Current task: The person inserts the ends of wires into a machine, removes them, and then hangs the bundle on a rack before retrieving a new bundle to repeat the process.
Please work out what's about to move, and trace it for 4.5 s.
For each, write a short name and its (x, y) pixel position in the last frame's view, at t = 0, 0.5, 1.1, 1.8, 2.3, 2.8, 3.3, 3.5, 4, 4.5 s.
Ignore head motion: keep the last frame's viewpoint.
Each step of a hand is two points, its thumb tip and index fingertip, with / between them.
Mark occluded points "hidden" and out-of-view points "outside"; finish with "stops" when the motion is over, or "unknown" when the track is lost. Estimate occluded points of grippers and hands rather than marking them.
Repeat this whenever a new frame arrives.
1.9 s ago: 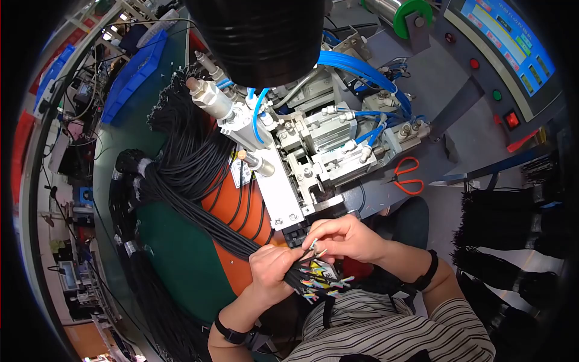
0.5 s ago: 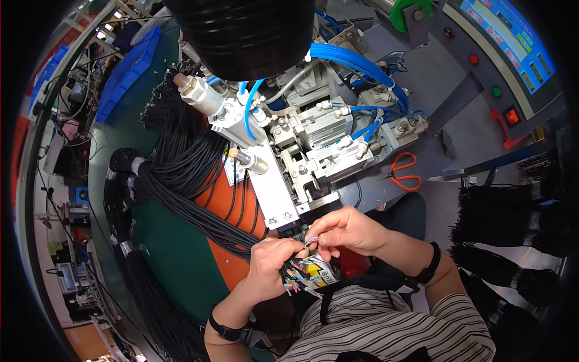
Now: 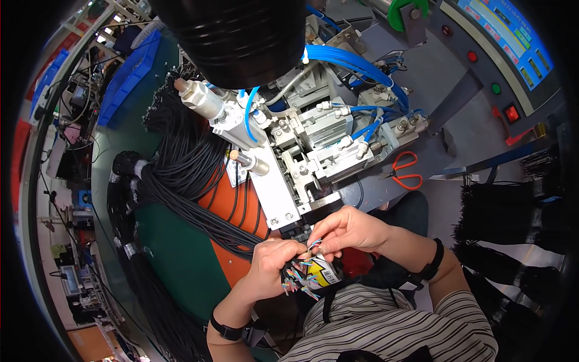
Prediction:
left hand: (309, 267)/(304, 256) (308, 263)/(302, 255) (303, 261)/(309, 232) (304, 255)/(312, 230) (293, 258)/(298, 233) (296, 256)/(291, 244) (306, 252)/(299, 236) (315, 258)/(310, 241) (303, 276)/(303, 252) (313, 259)/(303, 243)
right hand: (319, 247)/(308, 246) (320, 244)/(309, 244) (323, 233)/(331, 233) (323, 232)/(329, 232) (320, 227)/(321, 222) (314, 242)/(307, 232) (315, 244)/(304, 238) (311, 247)/(303, 238) (310, 260)/(306, 252) (317, 240)/(310, 230)

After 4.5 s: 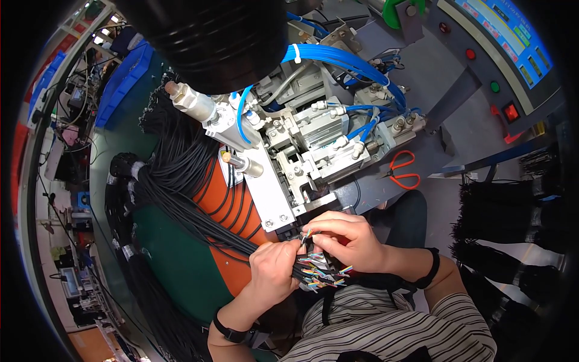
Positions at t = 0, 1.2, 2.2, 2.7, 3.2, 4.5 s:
left hand: (310, 260)/(300, 244) (309, 254)/(303, 246) (297, 264)/(305, 233) (300, 258)/(309, 230) (297, 250)/(304, 227) (307, 250)/(303, 237)
right hand: (314, 241)/(307, 232) (314, 238)/(312, 234) (319, 233)/(321, 230) (319, 234)/(318, 227) (316, 224)/(317, 220) (316, 244)/(300, 222)

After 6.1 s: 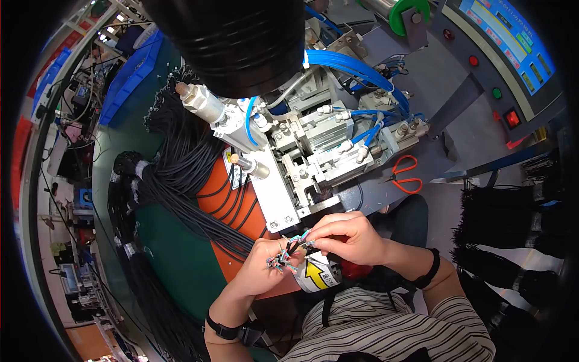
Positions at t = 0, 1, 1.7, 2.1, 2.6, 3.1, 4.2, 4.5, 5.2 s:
left hand: (299, 262)/(296, 260) (302, 266)/(307, 238) (300, 263)/(311, 236) (301, 258)/(311, 231) (301, 256)/(310, 231) (282, 253)/(280, 235) (306, 247)/(301, 244) (307, 247)/(300, 248) (311, 250)/(307, 247)
right hand: (314, 243)/(308, 240) (321, 234)/(321, 231) (321, 234)/(320, 230) (321, 234)/(320, 227) (323, 230)/(323, 224) (319, 234)/(319, 227) (311, 249)/(300, 230) (307, 254)/(300, 234) (315, 239)/(312, 237)

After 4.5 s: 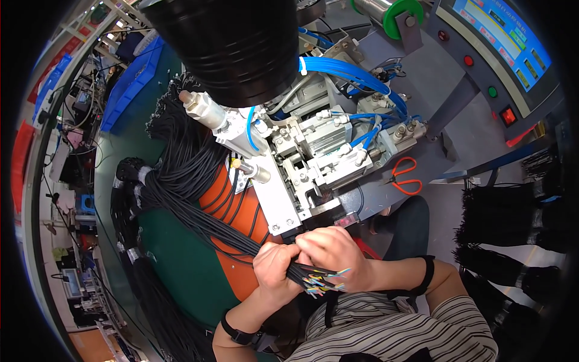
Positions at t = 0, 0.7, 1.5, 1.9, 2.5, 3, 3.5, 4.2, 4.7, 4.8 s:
left hand: (309, 250)/(302, 251) (313, 253)/(309, 250) (304, 268)/(306, 238) (303, 263)/(314, 236) (306, 254)/(305, 237) (307, 254)/(303, 248) (307, 250)/(304, 245) (304, 264)/(307, 236) (304, 263)/(313, 238) (304, 263)/(313, 238)
right hand: (309, 256)/(302, 237) (316, 242)/(313, 240) (322, 238)/(325, 235) (322, 238)/(323, 232) (318, 238)/(318, 234) (314, 242)/(313, 243) (319, 239)/(319, 236) (320, 234)/(323, 233) stops

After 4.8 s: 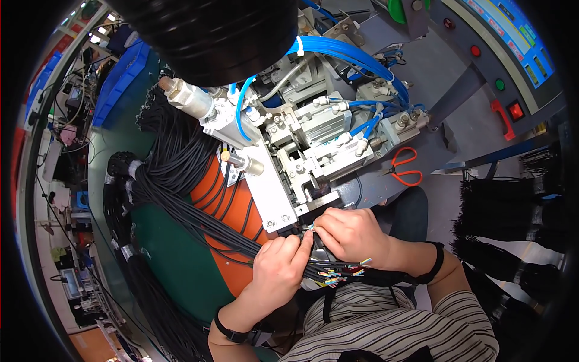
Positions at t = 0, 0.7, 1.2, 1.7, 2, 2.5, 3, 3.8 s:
bundle of black cables with colored wire ends: (213, 229) (205, 226) (197, 232) (210, 233) stops
left hand: (302, 258)/(311, 232) (286, 256)/(289, 234) (298, 265)/(293, 255) (309, 258)/(309, 246) (309, 250)/(304, 244) (311, 248)/(306, 247) (311, 248)/(307, 245) (309, 264)/(306, 257)
right hand: (319, 231)/(322, 227) (317, 227)/(320, 223) (319, 240)/(311, 233) (319, 242)/(306, 239) (313, 255)/(303, 236) (320, 241)/(305, 237) (319, 241)/(305, 239) (317, 242)/(311, 239)

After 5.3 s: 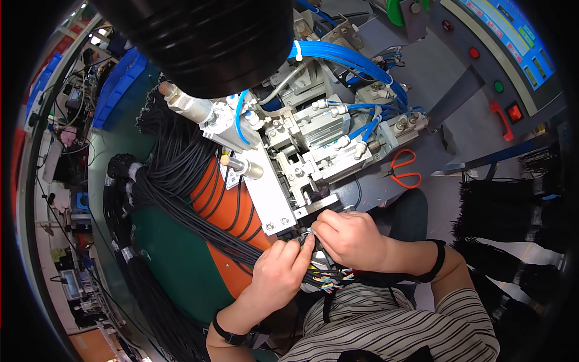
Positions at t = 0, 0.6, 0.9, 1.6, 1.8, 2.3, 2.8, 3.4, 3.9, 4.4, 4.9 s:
left hand: (300, 264)/(310, 237) (300, 256)/(310, 231) (298, 255)/(308, 231) (301, 261)/(296, 247) (307, 257)/(301, 245) (307, 250)/(302, 247) (305, 254)/(301, 251) (301, 254)/(300, 256) (299, 264)/(305, 238) (298, 264)/(304, 232) (299, 255)/(307, 230)
right hand: (319, 234)/(318, 229) (319, 229)/(324, 225) (320, 230)/(319, 224) (316, 248)/(307, 241) (321, 233)/(310, 233) (310, 255)/(300, 229) (317, 241)/(303, 239) (313, 243)/(303, 239) (320, 235)/(324, 233) (318, 236)/(325, 234) (317, 231)/(319, 227)

